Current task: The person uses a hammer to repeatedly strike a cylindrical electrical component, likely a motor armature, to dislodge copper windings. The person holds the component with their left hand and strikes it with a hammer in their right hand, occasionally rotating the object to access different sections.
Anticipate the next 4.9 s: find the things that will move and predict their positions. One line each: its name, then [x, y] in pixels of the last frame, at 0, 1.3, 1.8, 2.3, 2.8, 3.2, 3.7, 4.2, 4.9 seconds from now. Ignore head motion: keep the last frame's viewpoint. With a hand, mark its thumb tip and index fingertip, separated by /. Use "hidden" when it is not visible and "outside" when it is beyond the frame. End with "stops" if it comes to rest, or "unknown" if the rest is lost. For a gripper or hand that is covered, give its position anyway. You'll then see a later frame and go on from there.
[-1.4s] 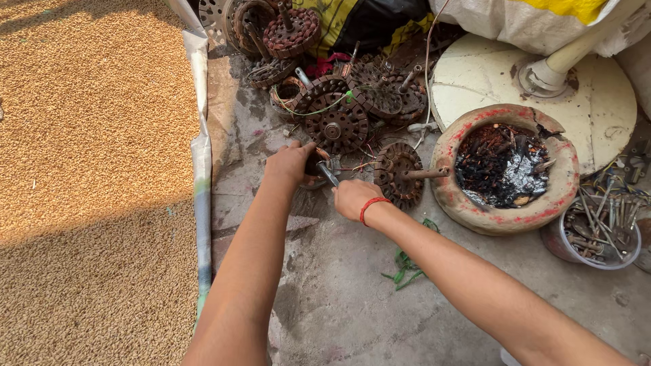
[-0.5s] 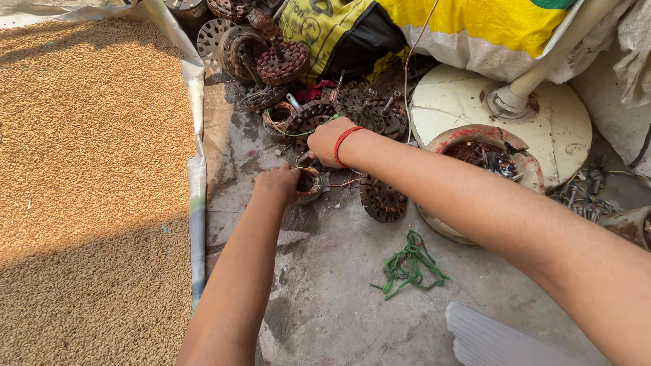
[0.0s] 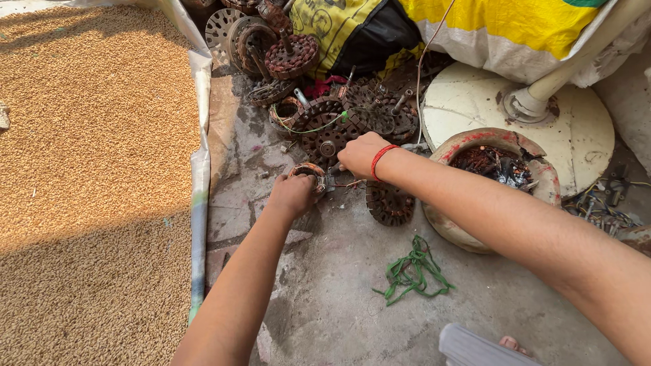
dark metal striking bar with flared head: [336, 168] [333, 168] [336, 167] [326, 174] [327, 180] [325, 181] [327, 179] [334, 161] [331, 166]
left hand: [315, 198]/[310, 188] [318, 186]/[319, 192] [318, 188]/[313, 187] [306, 199]/[299, 172] [306, 202]/[296, 165] [291, 211]/[292, 167] [285, 201]/[285, 187] [311, 212]/[311, 158] [310, 209]/[293, 172]
right hand: [349, 168]/[347, 168] [339, 169]/[352, 162] [340, 169]/[353, 162] [331, 171]/[342, 172] [340, 186]/[346, 180] [343, 187]/[343, 182] [337, 185]/[346, 179] [343, 164]/[355, 160] [338, 167]/[351, 169]

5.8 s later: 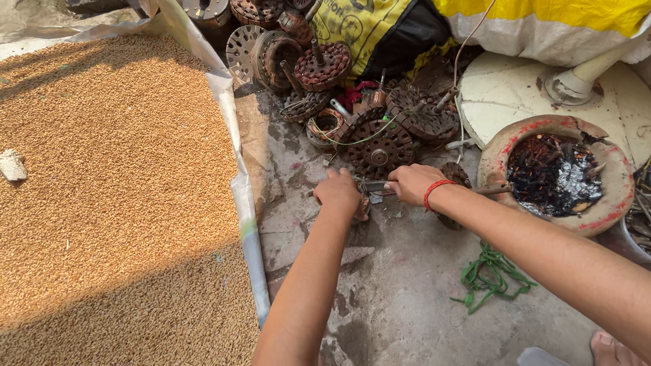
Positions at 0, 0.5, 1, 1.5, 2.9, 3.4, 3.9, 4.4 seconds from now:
small copper-wound motor stator: [356, 204] [354, 206] [349, 206] [343, 201] [324, 190] stops
dark metal striking bar with flared head: [377, 186] [373, 186] [363, 185] [355, 171] [348, 171] [351, 173] [349, 165] [356, 134]
left hand: [364, 220]/[338, 178] [362, 225]/[338, 177] [354, 225]/[333, 190] [349, 212]/[330, 189] [350, 198]/[301, 175] stops
right hand: [388, 186]/[392, 187] [383, 185]/[388, 187] [369, 182]/[377, 174] [361, 164]/[373, 171] [359, 172]/[361, 172] [359, 176]/[367, 176] [361, 171]/[368, 172] [370, 149]/[367, 147]

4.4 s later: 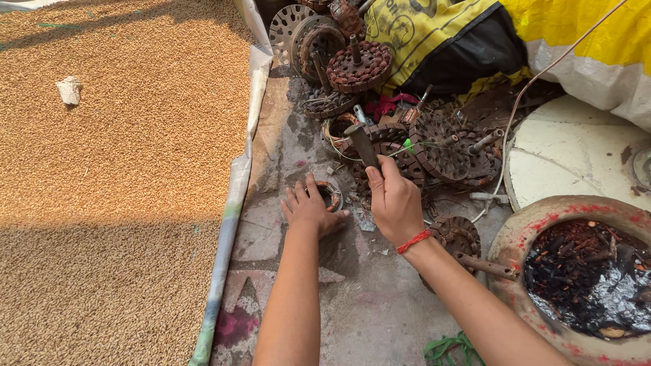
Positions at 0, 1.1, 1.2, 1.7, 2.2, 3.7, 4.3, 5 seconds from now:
small copper-wound motor stator: [325, 198] [324, 198] [324, 197] [323, 198] [324, 197] [322, 197] [324, 198] [309, 195]
dark metal striking bar with flared head: [366, 150] [366, 159] [349, 183] [358, 173] [351, 168] [352, 198] [360, 178] [340, 199]
left hand: [348, 216]/[306, 173] [349, 217]/[304, 172] [349, 216]/[305, 172] [347, 217]/[304, 172] [347, 219]/[304, 173] [348, 215]/[304, 170] [343, 216]/[304, 172] [312, 223]/[309, 168]
right hand: [374, 174]/[376, 170] [376, 181]/[376, 181] [358, 197]/[369, 197] [366, 183]/[375, 190] [358, 189]/[364, 189] [361, 211]/[375, 212] [368, 186]/[379, 200] [354, 206]/[361, 218]

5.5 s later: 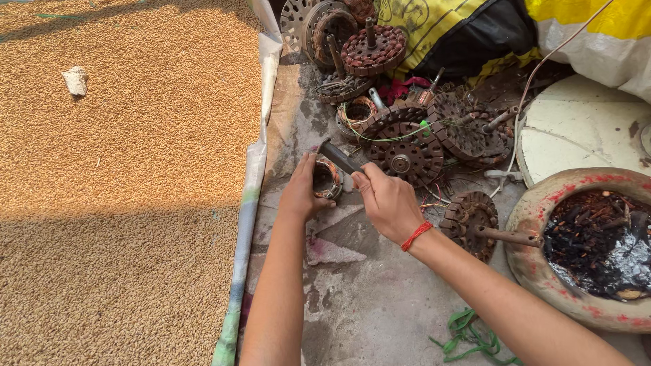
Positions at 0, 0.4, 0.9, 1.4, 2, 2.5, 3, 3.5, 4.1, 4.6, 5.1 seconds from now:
small copper-wound motor stator: [323, 180] [324, 181] [324, 179] [322, 179] [324, 180] [324, 179] [323, 181] [335, 194] stops
dark metal striking bar with flared head: [342, 161] [347, 163] [350, 167] [341, 197] [351, 155] [348, 204] [345, 183] [360, 193] [359, 173] [363, 160] [375, 135]
left hand: [332, 210]/[311, 152] [332, 211]/[310, 151] [332, 211]/[310, 151] [331, 209]/[309, 150] [331, 208]/[309, 151] [331, 208]/[309, 150] [332, 204]/[306, 150] [340, 224]/[319, 161] [337, 229]/[324, 164] stops
right hand: [360, 178]/[366, 189] [362, 184]/[372, 191] [358, 187]/[368, 194] [349, 206]/[365, 210] [362, 179]/[372, 186] [353, 216]/[370, 216] [355, 191]/[369, 209] [374, 198]/[383, 211] [374, 187]/[388, 195] [379, 180]/[388, 191] [392, 170]/[395, 183]

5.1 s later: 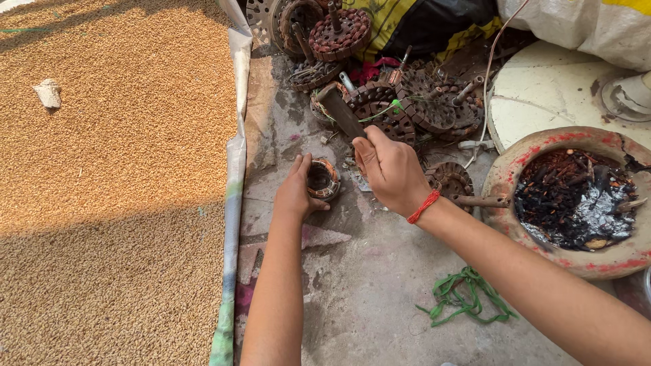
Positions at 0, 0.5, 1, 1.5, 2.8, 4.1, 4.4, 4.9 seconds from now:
dark metal striking bar with flared head: [343, 115] [350, 87] [358, 93] [372, 101] [348, 108] [349, 181] [369, 127] [350, 169]
right hand: [362, 146]/[368, 159] [364, 128]/[369, 144] [362, 137]/[367, 148] [371, 143]/[370, 153] [369, 132]/[380, 147] [362, 190]/[378, 196] [363, 165]/[375, 169] [360, 193]/[375, 197]

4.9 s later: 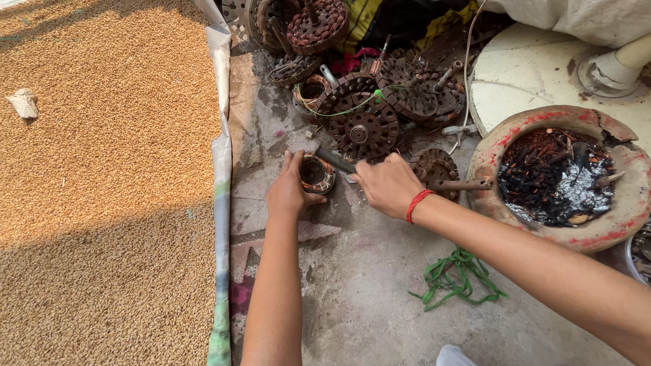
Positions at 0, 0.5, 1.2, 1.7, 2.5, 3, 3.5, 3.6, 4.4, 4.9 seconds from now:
dark metal striking bar with flared head: [338, 162] [344, 184] [333, 118] [353, 167] hidden hidden hidden hidden [345, 178] [348, 185]
left hand: [323, 207]/[300, 150] [325, 206]/[303, 152] [326, 206]/[303, 152] [327, 204]/[301, 149] [338, 190]/[325, 185] [339, 192]/[327, 184] [337, 190]/[323, 182] [337, 189]/[325, 183] [322, 194]/[312, 153] [324, 199]/[312, 153]
right hand: [349, 185]/[364, 188] [348, 185]/[365, 190] [360, 140]/[372, 153] [370, 175]/[387, 186] [378, 192]/[376, 190] [377, 190]/[373, 189] [378, 190]/[376, 189] [376, 190]/[377, 190] [360, 185]/[372, 184] [357, 185]/[369, 184]

